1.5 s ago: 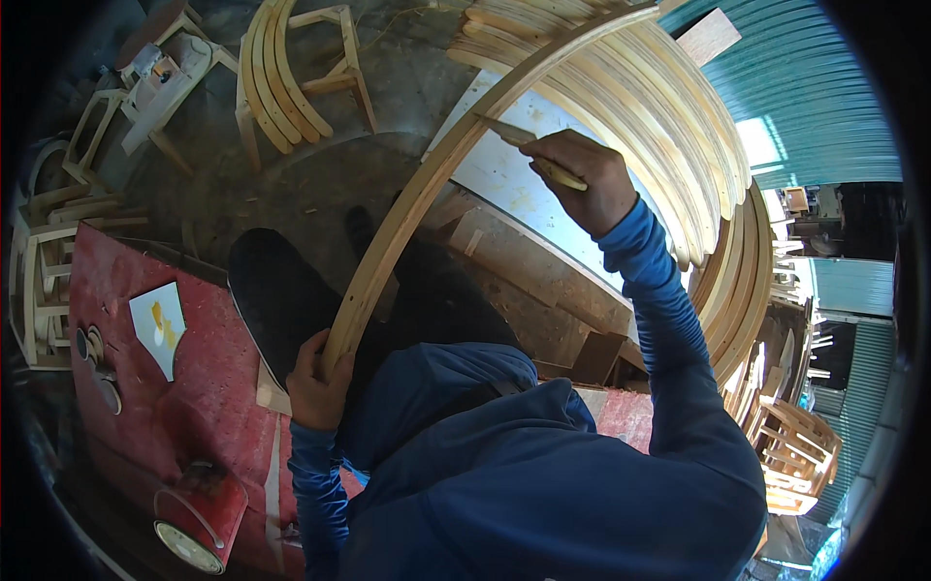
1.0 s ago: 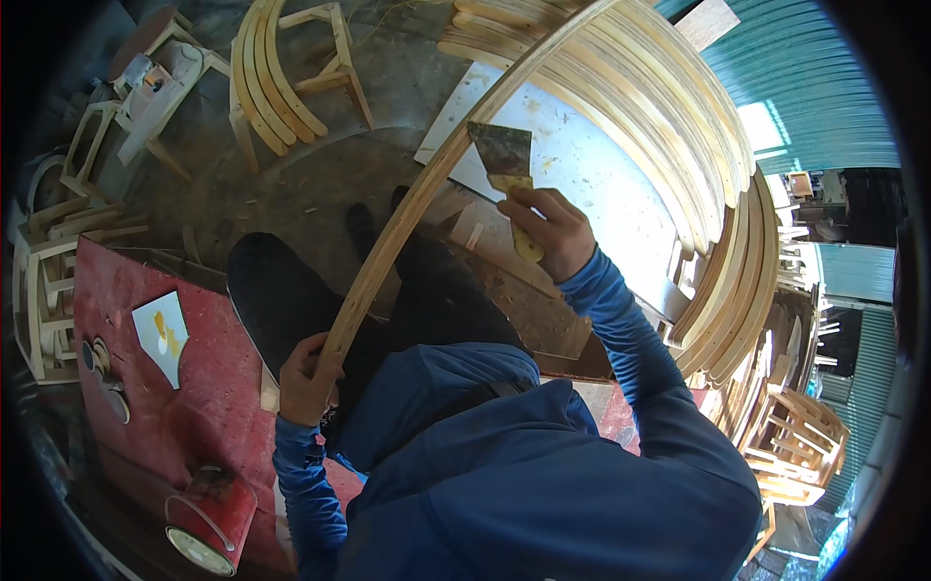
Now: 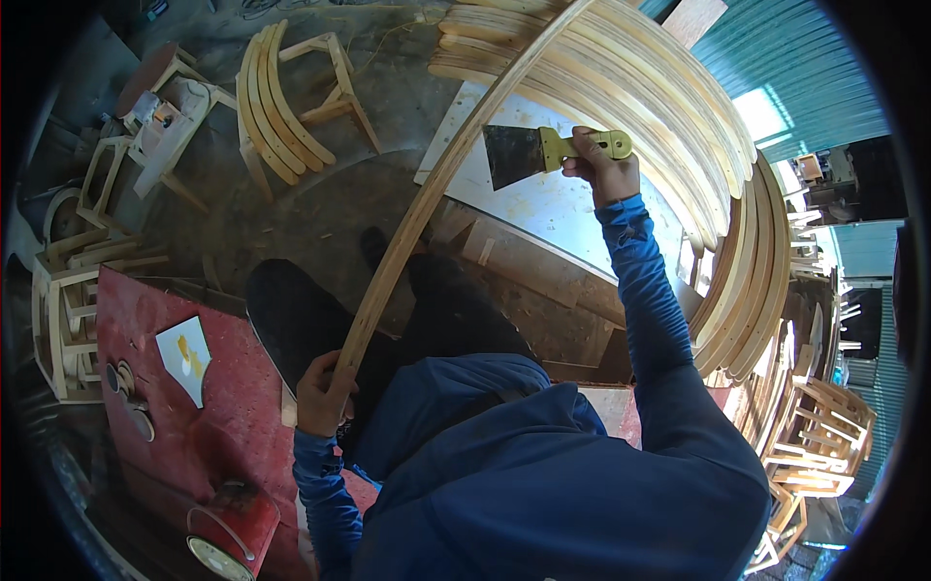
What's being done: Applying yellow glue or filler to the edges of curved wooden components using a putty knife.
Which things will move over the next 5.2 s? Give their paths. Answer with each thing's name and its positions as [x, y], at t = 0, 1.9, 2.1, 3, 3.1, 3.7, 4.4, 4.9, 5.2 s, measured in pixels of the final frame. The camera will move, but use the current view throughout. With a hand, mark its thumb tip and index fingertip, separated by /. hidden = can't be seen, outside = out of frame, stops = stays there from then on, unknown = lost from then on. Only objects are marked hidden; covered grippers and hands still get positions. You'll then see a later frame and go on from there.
curved wooden strip: [444, 170] [460, 145] [466, 141] [463, 146] [462, 146] [462, 137] [448, 183] [448, 173] [449, 173]
putty knife with yellow handle: [550, 150] [496, 227] [519, 183] [547, 112] [543, 116] [547, 134] [577, 187] [585, 199] [583, 197]
left hand: [348, 368]/[342, 356] [344, 371]/[341, 357] [343, 368]/[342, 356] [338, 365]/[344, 364] [338, 365]/[344, 363] [345, 372]/[343, 354] [288, 447]/[281, 426] stops
right hand: [580, 140]/[575, 134] [509, 248]/[495, 226] [544, 186]/[539, 173] [546, 144]/[543, 122] [544, 153]/[537, 129] [552, 173]/[539, 143] [577, 219]/[583, 196] [585, 229]/[589, 207] [583, 227]/[586, 207]

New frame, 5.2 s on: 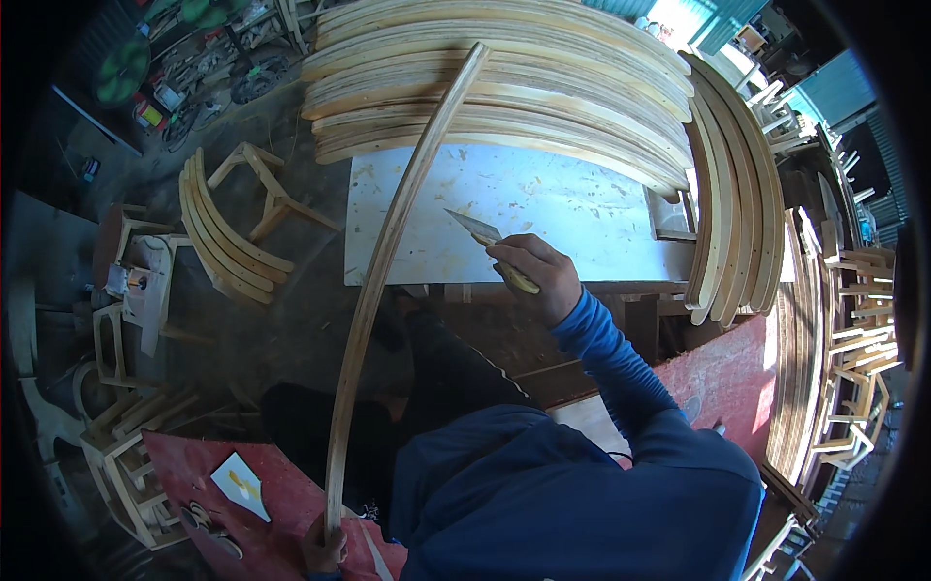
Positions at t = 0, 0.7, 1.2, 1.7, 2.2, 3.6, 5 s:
curved wooden strip: [387, 244] [384, 250] [384, 253] [385, 247] [382, 245] [378, 240] [311, 318]
putty knife with yellow handle: [489, 241] [483, 241] [485, 251] [486, 218] [466, 153] [464, 140] [498, 215]
left hand: [341, 531]/[337, 518] [345, 528]/[334, 510] [347, 525]/[334, 509] [345, 525]/[332, 507] [346, 526]/[334, 509] [347, 525]/[335, 510] [272, 462]/[291, 430]
right hand: [503, 271]/[495, 252] [498, 270]/[490, 251] [487, 261]/[485, 246] [490, 175]/[488, 179] [468, 109]/[475, 125] [452, 99]/[465, 112] [531, 176]/[512, 191]

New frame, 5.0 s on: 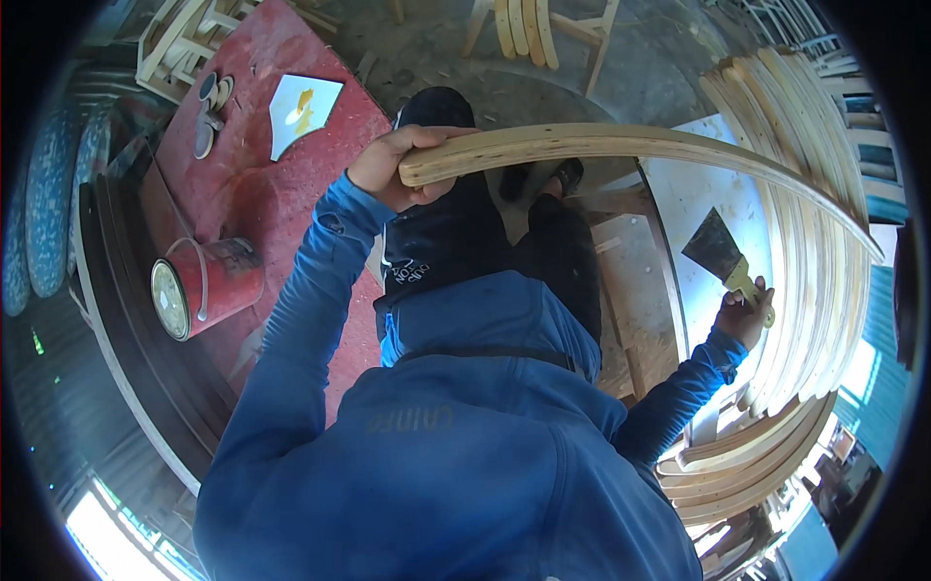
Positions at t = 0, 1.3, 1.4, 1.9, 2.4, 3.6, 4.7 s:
curved wooden strip: [669, 144] [701, 148] [698, 148] [696, 147] [711, 157] [477, 45] [246, 163]
putty knife with yellow handle: [736, 273] [701, 216] [699, 206] [693, 194] [687, 193] [665, 125] [528, 51]
left hand: [439, 131]/[482, 139] [428, 111]/[472, 125] [431, 111]/[474, 126] [440, 122]/[474, 130] [489, 194]/[480, 162] [429, 285]/[419, 243] [291, 239]/[315, 213]
right hand: [773, 294]/[758, 281] [744, 220]/[735, 202] [741, 208]/[735, 190] [735, 194]/[732, 175] [731, 193]/[727, 174] [726, 91]/[701, 65] [585, 8]/[554, 9]

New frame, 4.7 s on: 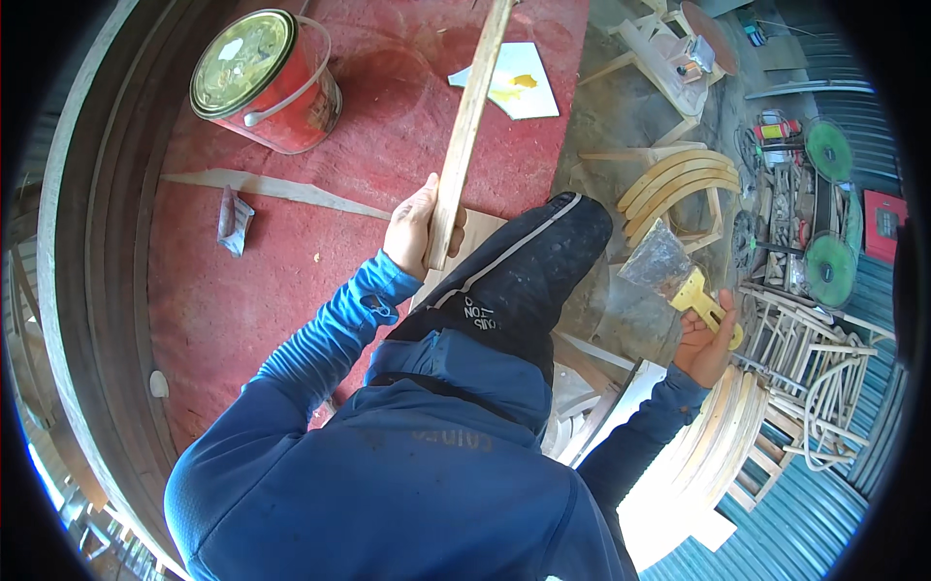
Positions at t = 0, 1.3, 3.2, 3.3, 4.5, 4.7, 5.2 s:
curved wooden strip: [480, 80] outside [748, 78] [773, 101] [630, 150] [618, 158] [636, 165]
putty knife with yellow handle: [687, 288] [692, 302] [752, 323] [794, 309] [746, 322] [749, 295] [767, 217]
left hand: [425, 179]/[463, 185] outside [531, 268]/[540, 236] [552, 275]/[566, 239] [343, 6]/outside [362, 76]/[352, 24] [385, 227]/[374, 203]
right hand: [735, 318]/[722, 291] [728, 328]/[725, 316] [774, 310]/[776, 290] [820, 269]/[821, 243] [745, 301]/[766, 279] [751, 283]/[764, 255] [770, 210]/[776, 173]

